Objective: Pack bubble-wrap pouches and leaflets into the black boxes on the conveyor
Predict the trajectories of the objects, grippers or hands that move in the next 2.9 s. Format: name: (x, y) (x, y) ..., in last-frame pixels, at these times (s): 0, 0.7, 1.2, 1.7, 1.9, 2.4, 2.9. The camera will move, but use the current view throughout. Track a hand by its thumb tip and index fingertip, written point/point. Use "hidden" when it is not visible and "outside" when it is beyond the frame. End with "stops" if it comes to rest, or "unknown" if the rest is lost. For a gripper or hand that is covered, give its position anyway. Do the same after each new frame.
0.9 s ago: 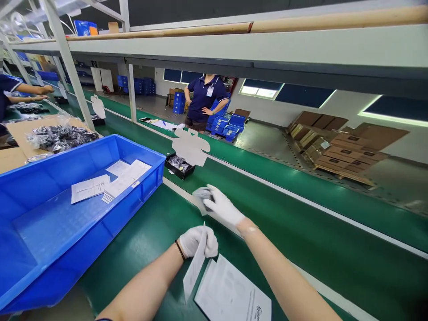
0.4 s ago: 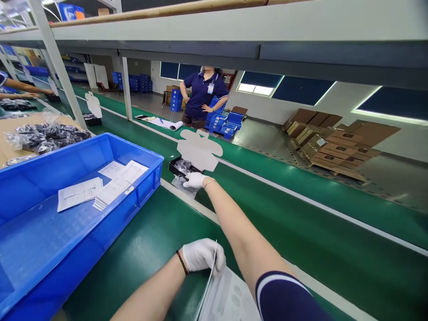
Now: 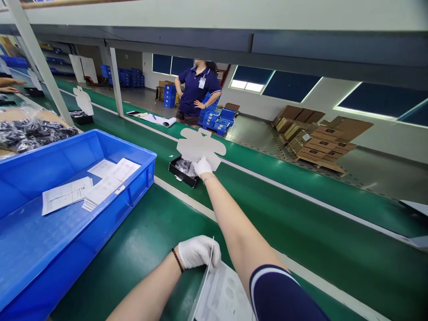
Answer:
bubble-wrap pouch with black parts: (190, 169) (205, 177) (237, 189) stops
white printed leaflet: (204, 281) (225, 237) (222, 161) (227, 173) (229, 178) (249, 181) (249, 181)
white printed leaflet: (228, 296) (228, 296) (228, 296) (228, 296) (228, 296) (228, 296) (243, 305)
left hand: (216, 265)/(216, 262) (211, 233)/(210, 228) (202, 218)/(197, 207) (205, 220)/(203, 214) (205, 220)/(204, 214) (207, 223)/(206, 216) (232, 265)/(234, 260)
right hand: (196, 161)/(201, 159) (204, 172)/(207, 170) (234, 168)/(233, 165) unknown

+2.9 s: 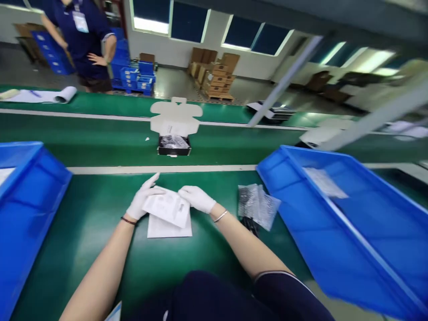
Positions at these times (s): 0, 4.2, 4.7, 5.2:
white printed leaflet: (167, 207) (148, 174) (151, 173) (131, 187)
bubble-wrap pouch with black parts: (250, 202) hidden hidden (158, 155)
left hand: (159, 192)/(163, 188) (153, 180)/(150, 176) (145, 177)/(142, 176) (130, 184)/(138, 176)

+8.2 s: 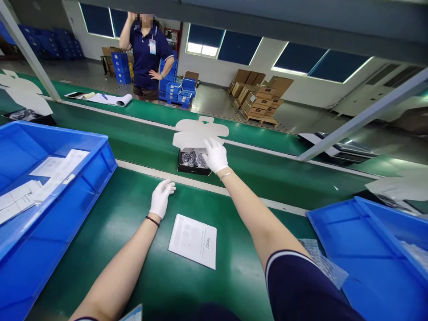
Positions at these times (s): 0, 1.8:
white printed leaflet: (194, 143) (266, 163)
white printed leaflet: (194, 241) (204, 238)
left hand: (172, 185)/(171, 181) (202, 223)/(201, 227)
right hand: (205, 155)/(204, 143) (302, 268)/(292, 262)

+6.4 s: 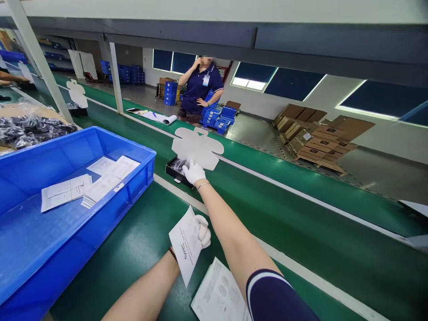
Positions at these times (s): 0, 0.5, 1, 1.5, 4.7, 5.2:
white printed leaflet: (186, 244) (190, 241) (210, 214) (215, 171) outside outside
bubble-wrap pouch with black parts: (183, 166) (192, 173) outside stops
left hand: (194, 220)/(206, 225) (193, 220)/(205, 222) (198, 216)/(199, 219) (201, 218)/(199, 210) unknown
right hand: (185, 165)/(191, 160) (197, 176)/(198, 168) (216, 197)/(208, 191) (229, 171)/(226, 171) unknown

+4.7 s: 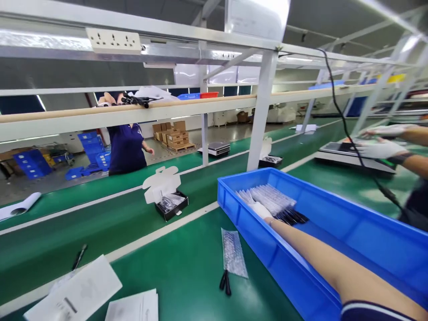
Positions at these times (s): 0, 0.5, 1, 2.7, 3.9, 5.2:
white printed leaflet: hidden hidden (83, 288) (118, 256) (92, 272) outside
bubble-wrap pouch with black parts: (66, 280) (66, 280) (66, 280) hidden hidden (41, 251)

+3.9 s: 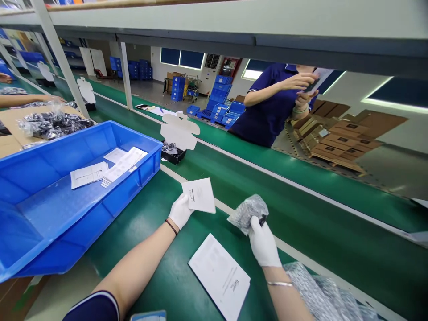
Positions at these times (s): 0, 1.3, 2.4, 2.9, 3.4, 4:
white printed leaflet: (199, 195) (181, 217) (217, 160) (222, 163) (240, 172) (240, 172)
bubble-wrap pouch with black parts: hidden (189, 156) (219, 169) stops
white printed leaflet: (220, 276) (220, 276) (220, 276) (220, 276) (217, 272) (228, 267)
left hand: (190, 195)/(191, 192) (190, 194)/(198, 204) (194, 195)/(192, 190) (195, 195)/(195, 191) (201, 203)/(203, 200) (216, 234)/(217, 236)

